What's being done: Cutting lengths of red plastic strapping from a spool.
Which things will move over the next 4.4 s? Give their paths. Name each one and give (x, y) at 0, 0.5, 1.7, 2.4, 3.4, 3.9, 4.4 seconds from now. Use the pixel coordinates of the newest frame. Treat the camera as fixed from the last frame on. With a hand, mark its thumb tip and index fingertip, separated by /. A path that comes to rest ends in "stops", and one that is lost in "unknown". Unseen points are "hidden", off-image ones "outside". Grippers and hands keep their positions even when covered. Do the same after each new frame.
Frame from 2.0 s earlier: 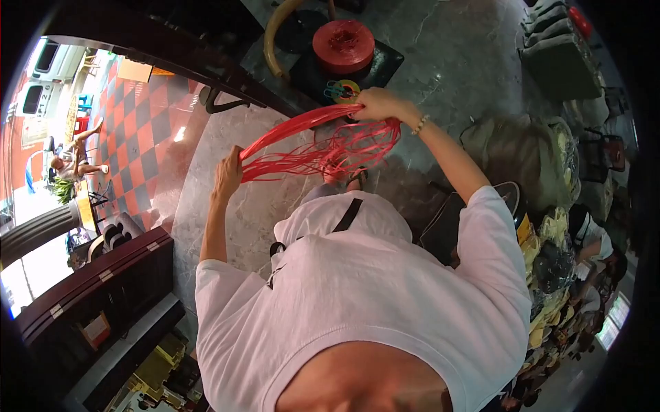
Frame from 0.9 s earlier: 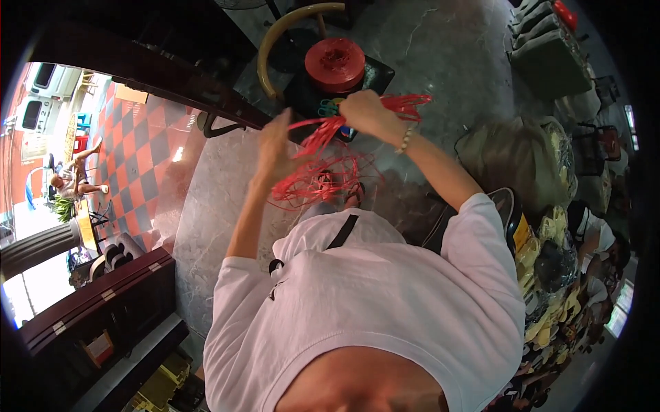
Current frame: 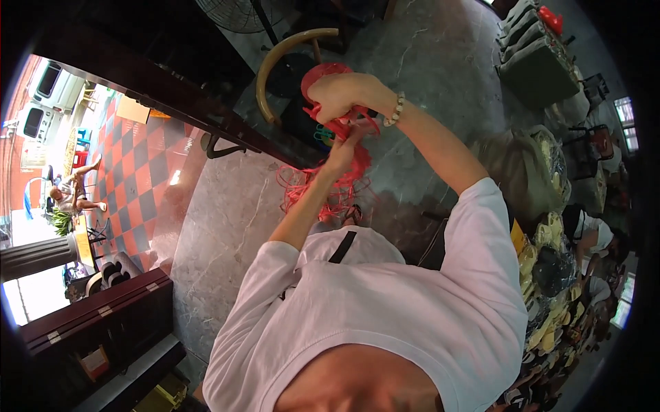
bundle of red plastic strapping strands: (356, 157) (321, 141) (236, 186) (282, 175) (292, 157) (199, 150) (288, 168)
left hand: (358, 127)/(368, 124) (323, 154)/(329, 168) (122, 273)/(125, 277) (268, 187)/(268, 180) (287, 165)/(286, 159) (165, 194)/(161, 177) (291, 180)/(279, 151)
right hand: (331, 117)/(341, 112) (350, 127)/(361, 112) (342, 131)/(348, 131) (300, 179)/(307, 175) (301, 161)/(307, 156) (334, 95)/(344, 95) (294, 164)/(299, 156)

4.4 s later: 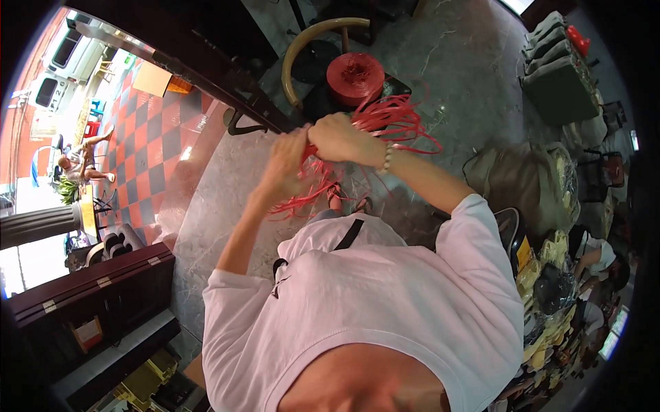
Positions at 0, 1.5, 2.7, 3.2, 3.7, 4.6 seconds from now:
bundle of red plastic strapping strands: (311, 152) (347, 90) (215, 170) (213, 200) (275, 200) (305, 88)
left hand: (313, 165)/(305, 134) (348, 97)/(352, 91) (75, 207)/(85, 220) (83, 209)/(90, 223) (178, 236)/(162, 240) (296, 102)/(292, 110)
right hand: (317, 149)/(324, 141) (365, 51)/(367, 56) (312, 178)/(297, 150) (302, 215)/(301, 205) (349, 151)/(356, 150) (329, 72)/(326, 64)

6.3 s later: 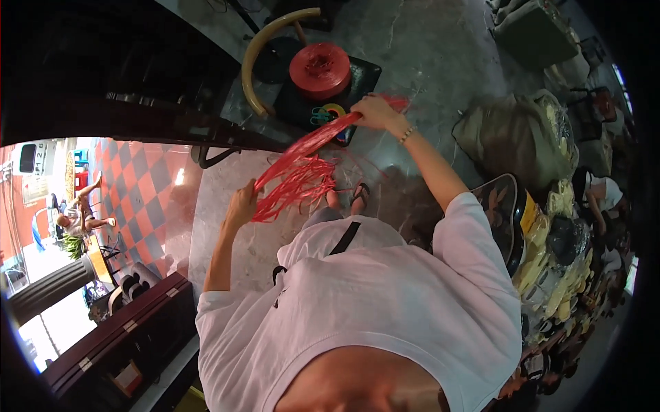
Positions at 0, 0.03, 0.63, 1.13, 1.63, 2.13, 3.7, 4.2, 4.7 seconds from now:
bundle of red plastic strapping strands: (292, 154) (289, 156) (322, 163) (311, 140) (304, 91) (329, 107) (218, 125) (288, 163) (257, 167)
left hand: (261, 191)/(262, 184) (259, 194)/(259, 186) (310, 160)/(308, 140) (316, 138)/(315, 120) (295, 105)/(299, 106) (323, 80)/(332, 86) (126, 268)/(128, 271) (273, 192)/(254, 171) (209, 212)/(210, 198)
right hand: (350, 124)/(353, 119) (351, 122)/(354, 118) (323, 151)/(327, 145) (320, 126)/(327, 120) (366, 82)/(373, 78) (308, 17)/(308, 27) (314, 74)/(315, 73) (303, 165)/(313, 155) (339, 136)/(352, 133)

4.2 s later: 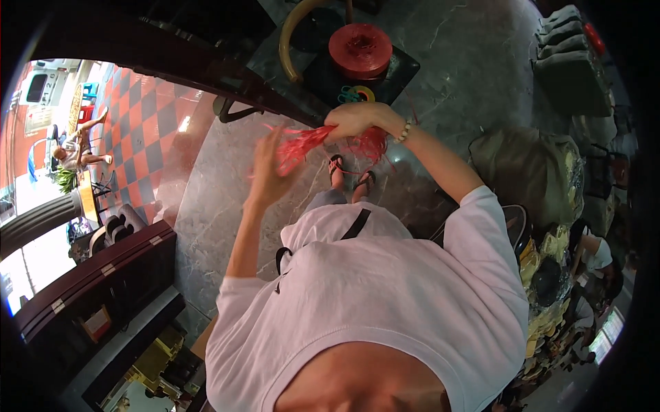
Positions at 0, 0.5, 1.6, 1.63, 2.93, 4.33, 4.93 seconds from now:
bundle of red plastic strapping strands: (315, 137) (284, 134) (277, 130) (274, 130) (343, 148) (255, 145) (333, 125)
left hand: (289, 162)/(275, 136) (221, 171)/(225, 156) (228, 178)/(228, 166) (232, 178)/(229, 162) (356, 118)/(355, 100) (74, 213)/(81, 227) (253, 174)/(234, 157)
right hand: (330, 142)/(341, 135) (375, 123)/(388, 124) (375, 94)/(381, 88) (372, 94)/(379, 89) (365, 106)/(367, 101) (348, 121)/(354, 144) (351, 132)/(371, 136)

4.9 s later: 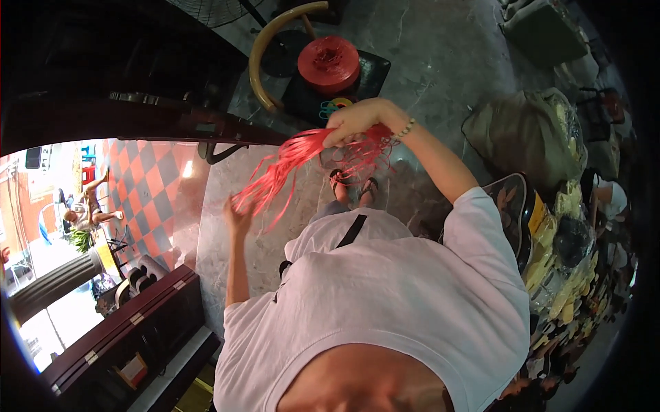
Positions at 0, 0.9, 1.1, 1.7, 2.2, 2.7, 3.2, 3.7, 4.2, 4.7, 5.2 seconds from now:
bundle of red plastic strapping strands: (307, 144) (277, 135) (295, 129) (284, 91) (242, 142) (315, 174) (315, 150) (297, 122) (291, 118) (289, 87) (276, 108)
left hand: (253, 205)/(232, 194) (248, 200)/(240, 183) (274, 185)/(250, 150) (263, 114)/(269, 108) (197, 211)/(199, 210) (306, 128)/(315, 149) (333, 93)/(336, 101) (304, 130)/(303, 145) (296, 129)/(301, 143) (301, 88)/(283, 78) (281, 89)/(297, 104)
right hand: (326, 146)/(346, 145) (323, 128)/(331, 123) (316, 120)/(326, 112) (334, 82)/(334, 75) (365, 66)/(362, 56) (304, 158)/(312, 155) (292, 214)/(294, 209) (339, 87)/(343, 58) (315, 41)/(304, 48) outside/(290, 7) (310, 5)/(292, 21)

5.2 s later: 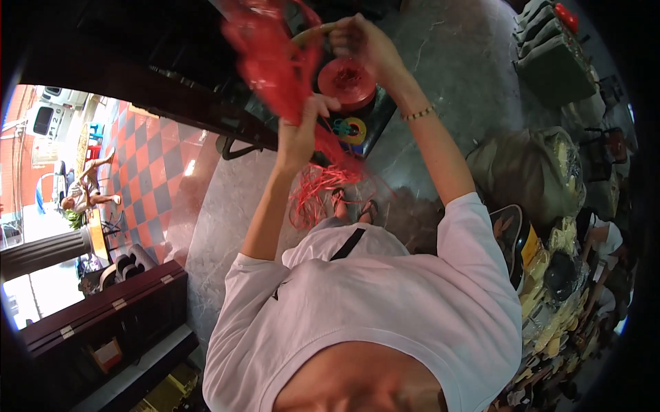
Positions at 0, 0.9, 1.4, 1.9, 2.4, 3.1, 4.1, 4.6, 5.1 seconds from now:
bundle of red plastic strapping strands: (304, 113) (267, 195) (308, 173) (304, 177) (323, 175) (323, 184) (285, 150) (282, 156) (303, 129)
left hand: (312, 97)/(323, 113) (132, 286)/(134, 283) (301, 193)/(285, 164) (258, 197)/(260, 189) (289, 196)/(288, 179) (344, 139)/(343, 143) (291, 148)/(290, 157) (284, 161)/(284, 171) (308, 140)/(308, 126)
right hand: (346, 25)/(327, 37) (361, 148)/(369, 147) (322, 175)/(329, 167) (370, 134)/(368, 125) (338, 156)/(337, 152) (297, 244)/(301, 243) (356, 140)/(344, 137) (322, 126)/(318, 118) (347, 64)/(334, 65)

